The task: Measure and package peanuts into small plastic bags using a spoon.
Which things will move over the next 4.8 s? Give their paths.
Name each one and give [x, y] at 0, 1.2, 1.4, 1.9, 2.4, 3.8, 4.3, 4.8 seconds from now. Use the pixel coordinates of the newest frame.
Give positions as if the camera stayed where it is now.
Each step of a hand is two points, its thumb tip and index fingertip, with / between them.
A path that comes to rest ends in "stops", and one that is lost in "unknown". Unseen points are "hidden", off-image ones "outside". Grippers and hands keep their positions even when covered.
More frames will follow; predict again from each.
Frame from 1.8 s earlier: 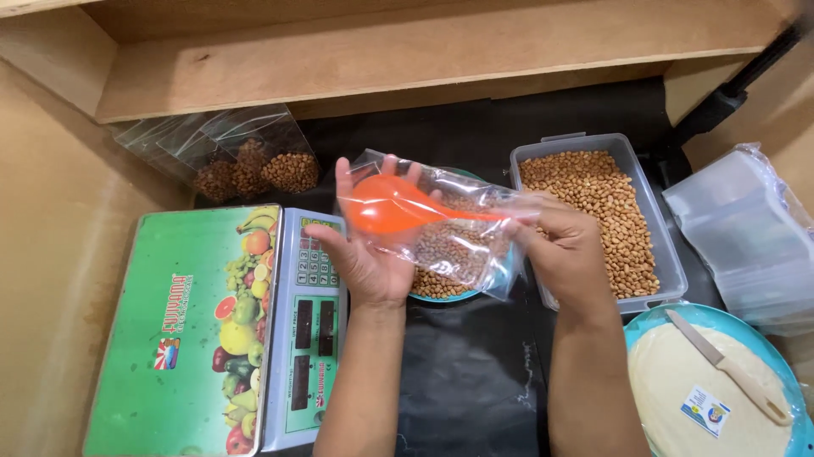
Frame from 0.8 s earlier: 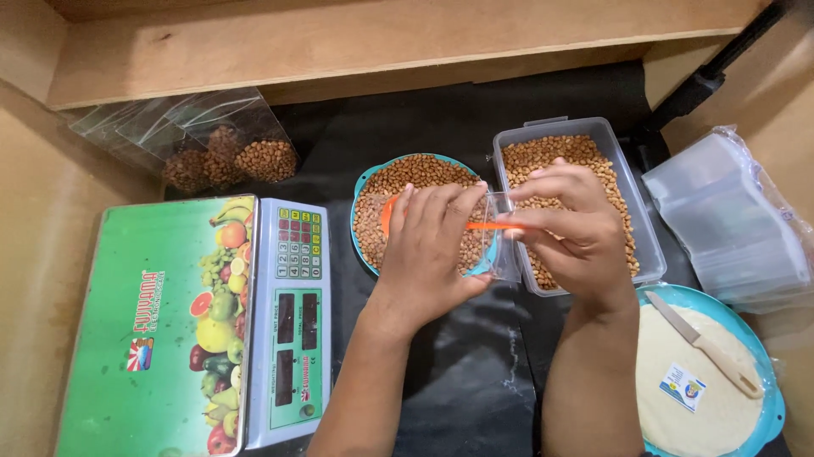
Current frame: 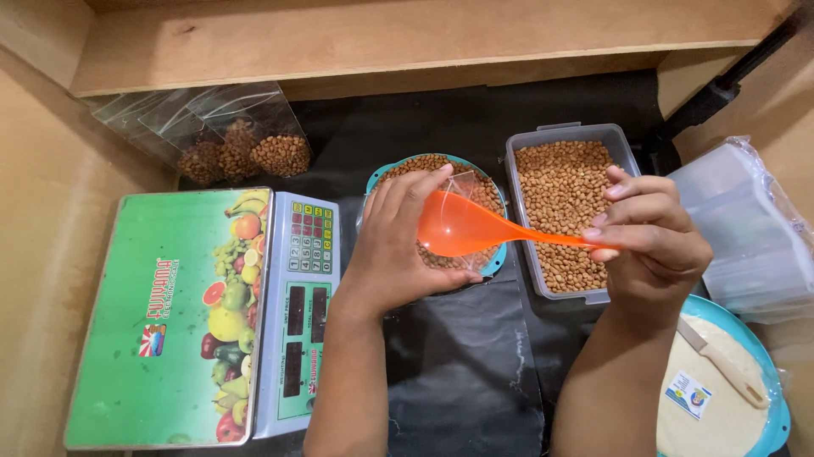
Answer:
orange plastic spoon: [490, 228] [508, 234] [526, 227] [515, 249] [488, 258] [559, 258] [669, 255] [603, 261]
small clear zip bag: [439, 218] [403, 216] [426, 236] [430, 301] [463, 288] [456, 224] [512, 250] [479, 242]
left hand: [475, 279]/[445, 167] [467, 236]/[395, 164] [483, 288]/[438, 162] [483, 295]/[502, 232] [497, 300]/[519, 255] [435, 222]/[415, 163] [550, 291]/[504, 192] [526, 271]/[477, 191]
right hand: [584, 252]/[590, 234] [647, 279]/[644, 260] [671, 259]/[659, 248] [619, 202]/[606, 209] [526, 215]/[519, 209] [631, 292]/[636, 291] [727, 330]/[743, 297] [693, 313]/[700, 311]

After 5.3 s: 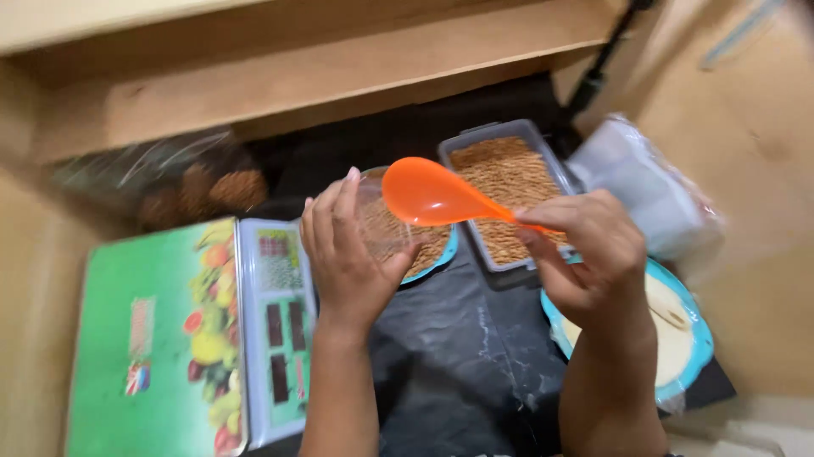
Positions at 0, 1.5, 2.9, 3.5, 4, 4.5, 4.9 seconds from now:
orange plastic spoon: [458, 201] [76, 406] [662, 262] [550, 192] [489, 172] [457, 170] [490, 153]
small clear zip bag: [379, 218] outside [550, 245] [411, 211] [378, 188] [373, 175] [376, 203]
left hand: [425, 236]/[355, 174] [101, 409]/outside [577, 289]/[571, 203] [451, 239]/[387, 166] [427, 213]/[356, 144] [422, 204]/[355, 137] [359, 199]/[356, 146]
right hand: [524, 227]/[530, 217] [171, 372]/[165, 363] [744, 300]/[769, 299] [580, 217]/[586, 207] [529, 192]/[533, 194] [502, 192]/[512, 176] [533, 182]/[535, 179]

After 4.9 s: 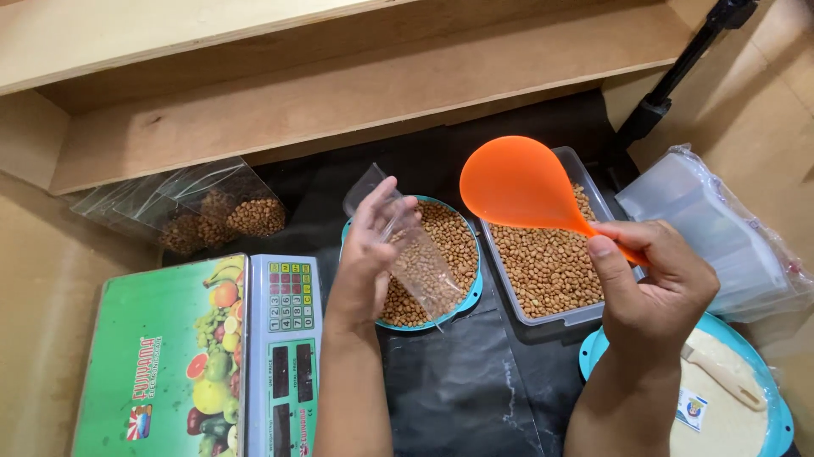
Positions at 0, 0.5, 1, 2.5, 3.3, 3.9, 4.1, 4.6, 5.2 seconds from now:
orange plastic spoon: [544, 199] [490, 229] [480, 246] [529, 256] [620, 258] [598, 266] [585, 257] stops
small clear zip bag: [407, 251] [412, 235] [429, 240] [490, 259] [426, 236] [437, 239] [440, 239] [470, 241] [468, 239]
left hand: [389, 254]/[387, 182] [455, 274]/[400, 179] [472, 295]/[434, 190] [526, 303]/[497, 206] [448, 258]/[381, 176] [427, 235]/[400, 178] [454, 247]/[391, 179] [507, 275]/[455, 186] [499, 275]/[450, 187]
right hand: [598, 238]/[600, 234] [544, 248]/[555, 238] [529, 256]/[540, 251] [647, 226]/[577, 239] [646, 258]/[643, 254] [629, 288]/[626, 275] [612, 278]/[610, 264] [599, 264]/[595, 251] [617, 266]/[613, 259]

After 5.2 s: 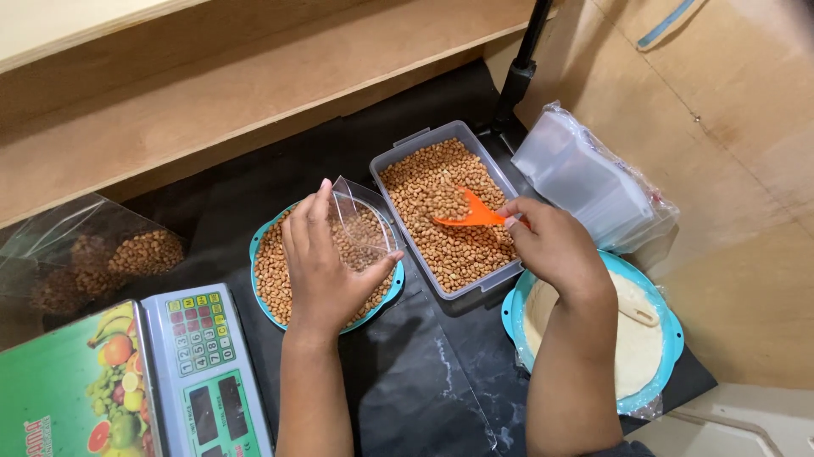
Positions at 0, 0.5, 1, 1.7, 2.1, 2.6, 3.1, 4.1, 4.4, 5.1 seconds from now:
orange plastic spoon: [480, 215] [484, 214] [467, 220] [506, 184] [488, 186] [490, 188] [490, 180] [447, 199] [436, 205] [428, 214]
small clear zip bag: [360, 228] [356, 228] [356, 227] [354, 226] [355, 226] [362, 228] [369, 230] [368, 235] [375, 232] [382, 233]
left hand: [402, 257]/[325, 181] [399, 256]/[321, 183] [398, 256]/[322, 181] [393, 253]/[318, 181] [392, 253]/[318, 182] [402, 257]/[331, 181] [408, 259]/[344, 182] [413, 262]/[347, 184] [419, 263]/[353, 187] [424, 260]/[359, 190]
right hand: [510, 221]/[507, 214] [516, 226]/[512, 216] [493, 230]/[489, 217] [541, 198]/[537, 194] [531, 197]/[526, 193] [530, 196]/[526, 191] [529, 194]/[523, 189] [490, 208]/[487, 199] [476, 213]/[474, 202] [466, 222]/[464, 207]

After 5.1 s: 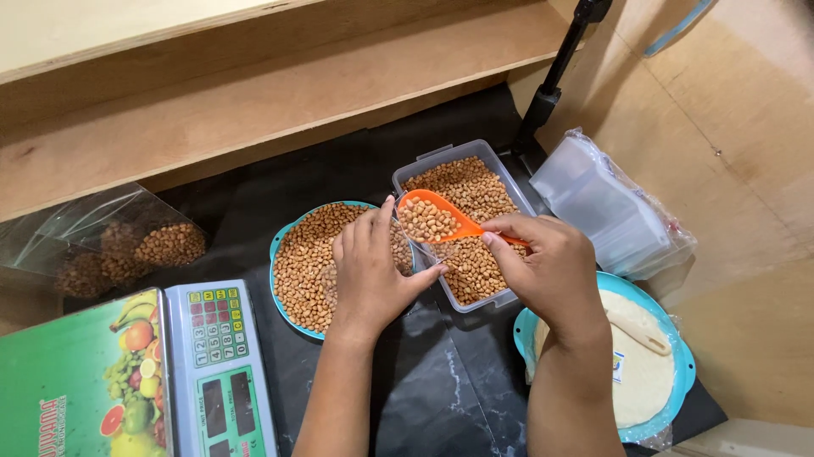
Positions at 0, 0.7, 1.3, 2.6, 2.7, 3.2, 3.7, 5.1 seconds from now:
orange plastic spoon: [455, 225] [462, 225] [500, 233] [496, 188] [496, 186] [472, 233] [476, 241] [476, 241]
small clear zip bag: [406, 241] [403, 238] [384, 233] [303, 256] [289, 261] [289, 272] [338, 262] [353, 261]
left hand: [444, 271]/[388, 198] [441, 271]/[384, 196] [418, 264]/[358, 192] [318, 277]/[283, 183] [244, 285]/[263, 182] [209, 298]/[290, 187] [301, 294]/[327, 182] [358, 310]/[340, 193]
right hand: [490, 236]/[490, 222] [498, 234]/[498, 221] [533, 239]/[533, 234] [532, 214]/[538, 203] [533, 211]/[538, 201] [501, 243]/[508, 225] [375, 344]/[386, 213] [422, 304]/[414, 207]

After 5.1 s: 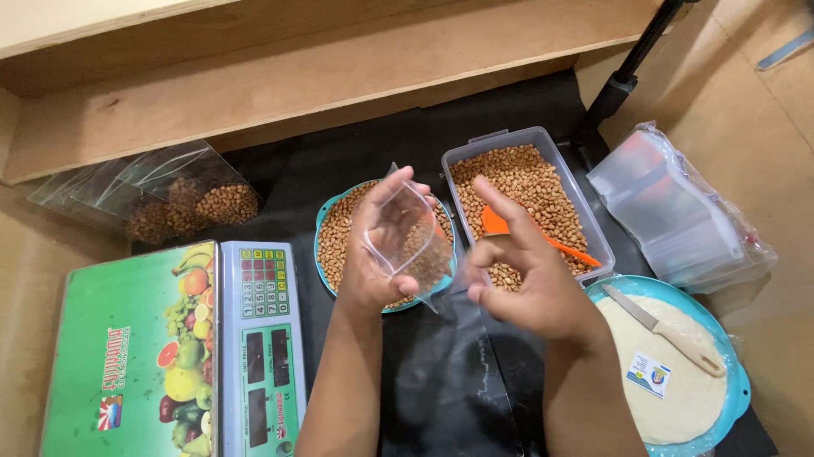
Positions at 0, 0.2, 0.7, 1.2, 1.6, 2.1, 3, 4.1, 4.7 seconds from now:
orange plastic spoon: [547, 240] [547, 240] [547, 240] [547, 240] [547, 240] [537, 234] [525, 238] [532, 234] [553, 234]
small clear zip bag: [410, 239] [425, 235] [469, 243] [471, 239] [468, 238] [465, 232] [465, 234] [436, 226] [441, 224]
left hand: [412, 287]/[401, 170] [439, 292]/[422, 176] [502, 284]/[468, 192] [506, 284]/[468, 190] [503, 278]/[465, 188] [496, 273]/[463, 184] [493, 273]/[465, 185] [457, 264]/[433, 181] [466, 267]/[442, 183]
right hand: [471, 290]/[474, 192] [465, 294]/[475, 185] [528, 280]/[554, 162] [555, 262]/[569, 165] [579, 225]/[618, 162] [554, 258]/[563, 225] [547, 256]/[548, 242] [551, 243]/[549, 236] [579, 241]/[575, 237]

